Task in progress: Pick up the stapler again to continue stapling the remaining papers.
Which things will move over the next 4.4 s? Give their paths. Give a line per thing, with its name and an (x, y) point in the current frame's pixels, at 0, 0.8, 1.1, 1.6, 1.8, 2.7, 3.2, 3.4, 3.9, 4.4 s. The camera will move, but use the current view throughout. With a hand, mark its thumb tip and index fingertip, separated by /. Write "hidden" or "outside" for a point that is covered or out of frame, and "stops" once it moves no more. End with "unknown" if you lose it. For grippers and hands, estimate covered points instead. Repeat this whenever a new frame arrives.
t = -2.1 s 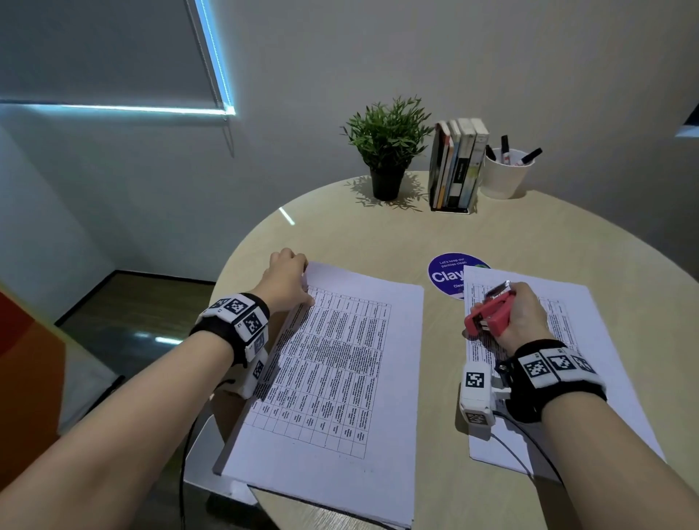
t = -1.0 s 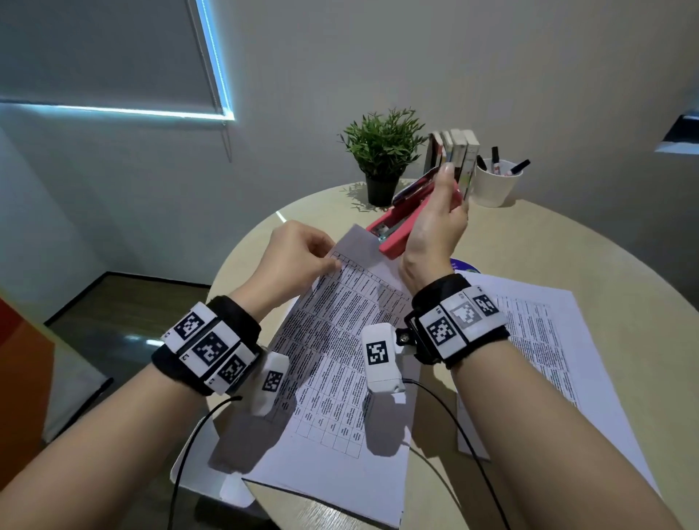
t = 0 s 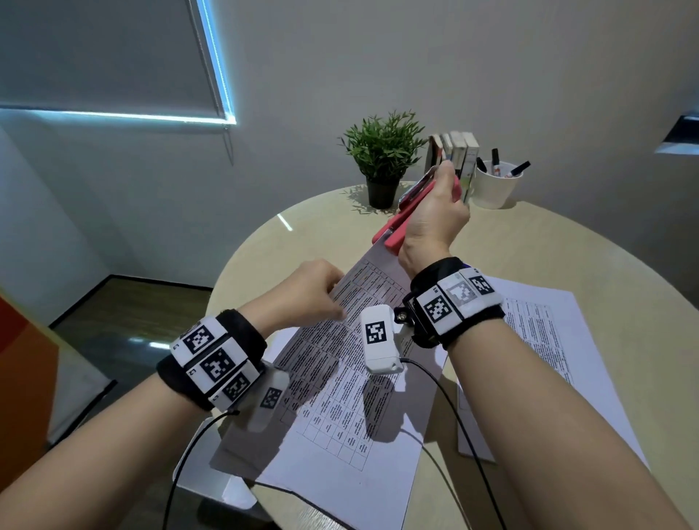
red stapler: (413, 209) (644, 247) (618, 278) (504, 306) (494, 315) (492, 317) (491, 317) (491, 316) (491, 317) (473, 282)
set of printed sheets: (344, 377) (532, 335) (544, 352) (520, 354) stops
set of printed sheets: hidden (353, 359) (353, 359) (353, 359) (353, 359) (353, 359) (353, 359) (353, 359) (340, 366) (341, 365)
left hand: (350, 311)/(347, 306) (468, 308)/(458, 304) (478, 322)/(467, 314) (345, 283)/(328, 250) (314, 301)/(302, 265) (313, 303)/(310, 267) (314, 299)/(313, 266) (313, 299)/(306, 268) (306, 287)/(305, 276) (311, 277)/(308, 273)
right hand: (439, 165)/(421, 183) outside/(669, 220) (669, 253)/(639, 257) (519, 281)/(517, 289) (506, 290)/(502, 300) (504, 292)/(506, 301) (504, 293)/(506, 302) (503, 293)/(505, 302) (502, 293)/(503, 301) (498, 260)/(479, 265)

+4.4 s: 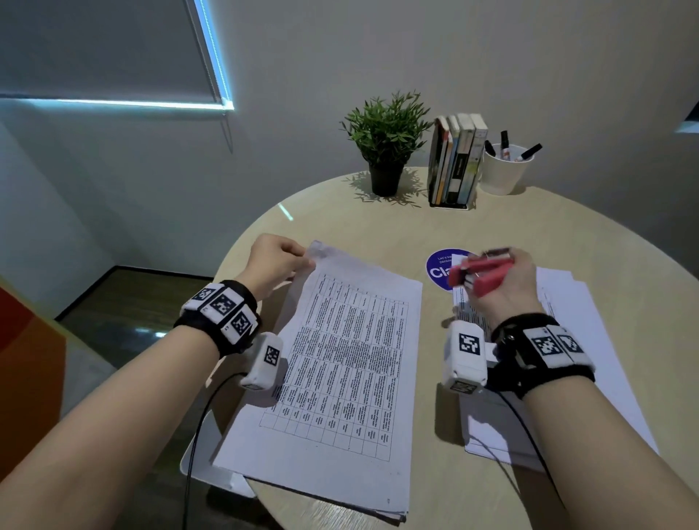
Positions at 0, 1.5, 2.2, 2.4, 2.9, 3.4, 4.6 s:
red stapler: (482, 272) (379, 210) (454, 197) (564, 179) (647, 244) (529, 285) (506, 304)
set of printed sheets: (341, 366) (290, 391) (325, 320) (395, 296) (588, 347) (552, 355) (552, 355)
left hand: (312, 269)/(309, 265) (351, 257)/(336, 259) (305, 281)/(298, 281) (336, 261)/(331, 255) (486, 305)/(479, 302) (371, 266)/(350, 243) (312, 293)/(318, 256)
right hand: (508, 249)/(488, 255) (402, 163)/(385, 179) (494, 158)/(466, 174) (621, 142)/(575, 154) outside/(678, 215) (574, 257)/(546, 265) (534, 278)/(521, 289)

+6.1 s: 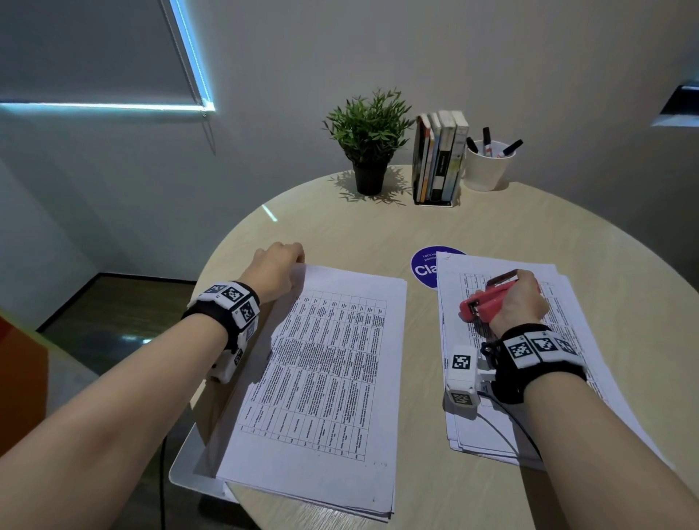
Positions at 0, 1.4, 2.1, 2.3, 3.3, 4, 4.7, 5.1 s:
red stapler: (487, 301) (420, 231) (548, 66) outside (510, 35) (615, 45) (679, 181) (513, 293)
set of printed sheets: (320, 369) (310, 282) (363, 189) (393, 197) (422, 221) (387, 187) (541, 350) (520, 346)
left hand: (283, 275)/(298, 262) (281, 185)/(290, 182) (314, 119)/(334, 119) (363, 127)/(375, 133) (403, 154)/(411, 168) (335, 200)/(342, 198) (473, 322)/(467, 315) (355, 281)/(327, 248)
right hand: (512, 270)/(503, 284) (429, 177)/(420, 201) outside/(565, 27) outside outside outside outside (541, 260)/(524, 272)

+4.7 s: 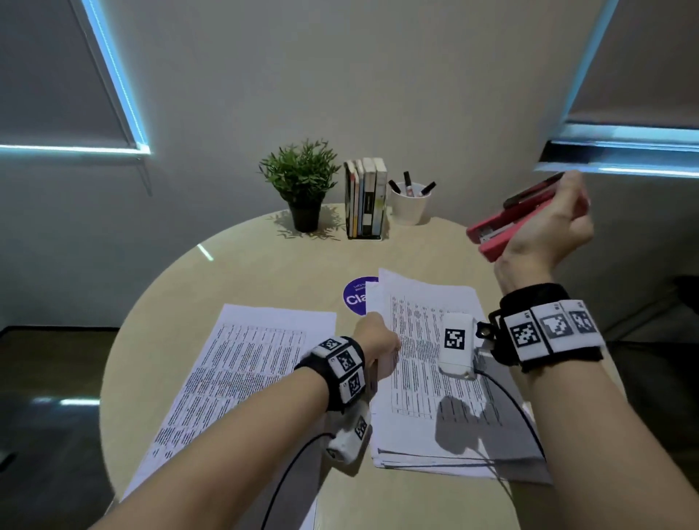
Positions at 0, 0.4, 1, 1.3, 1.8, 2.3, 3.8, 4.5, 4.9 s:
red stapler: (518, 217) (429, 314) (422, 328) (420, 328) (370, 281) (300, 260) (310, 252) (319, 255) (407, 258)
set of printed sheets: (435, 361) (410, 362) stops
set of printed sheets: (238, 388) (238, 388) (238, 388) (243, 400) (230, 395) (219, 413) (225, 424) (231, 425) (231, 351)
left hand: (396, 343)/(389, 338) (287, 313)/(259, 283) (239, 338)/(224, 300) (236, 335)/(227, 302) (248, 301)/(245, 307) (275, 302)/(273, 306) (263, 347)/(264, 326) (285, 338)/(277, 328) (187, 316)/(204, 312)
right hand: (570, 171)/(550, 185) (447, 283)/(436, 295) (426, 302)/(427, 310) (426, 302)/(426, 311) (398, 253)/(380, 263) (320, 216)/(307, 233) (330, 217)/(315, 231) (345, 219)/(327, 234) (435, 240)/(412, 242)

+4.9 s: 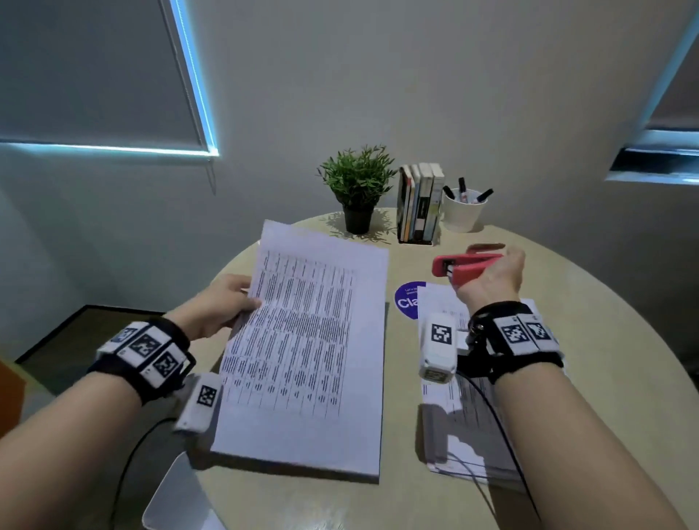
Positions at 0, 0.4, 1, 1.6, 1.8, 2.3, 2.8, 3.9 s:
red stapler: (467, 264) (602, 263) (659, 311) (589, 354) (585, 371) (548, 367) (388, 311) (335, 292)
set of printed sheets: (306, 339) (448, 336) (480, 290) (496, 370) (495, 371) (485, 379) (506, 362) (506, 362)
left hand: (254, 306)/(268, 303) (388, 297)/(400, 297) (405, 268)/(420, 258) (431, 338)/(429, 331) (429, 336)/(428, 329) (442, 346)/(435, 324) (408, 325)/(397, 317) (401, 357)/(394, 308)
right hand: (499, 247)/(473, 249) (652, 238)/(619, 239) outside/(679, 296) (598, 317)/(596, 324) (577, 337)/(578, 348) (537, 335)/(535, 342) (396, 278)/(385, 304) (443, 351)/(454, 321)

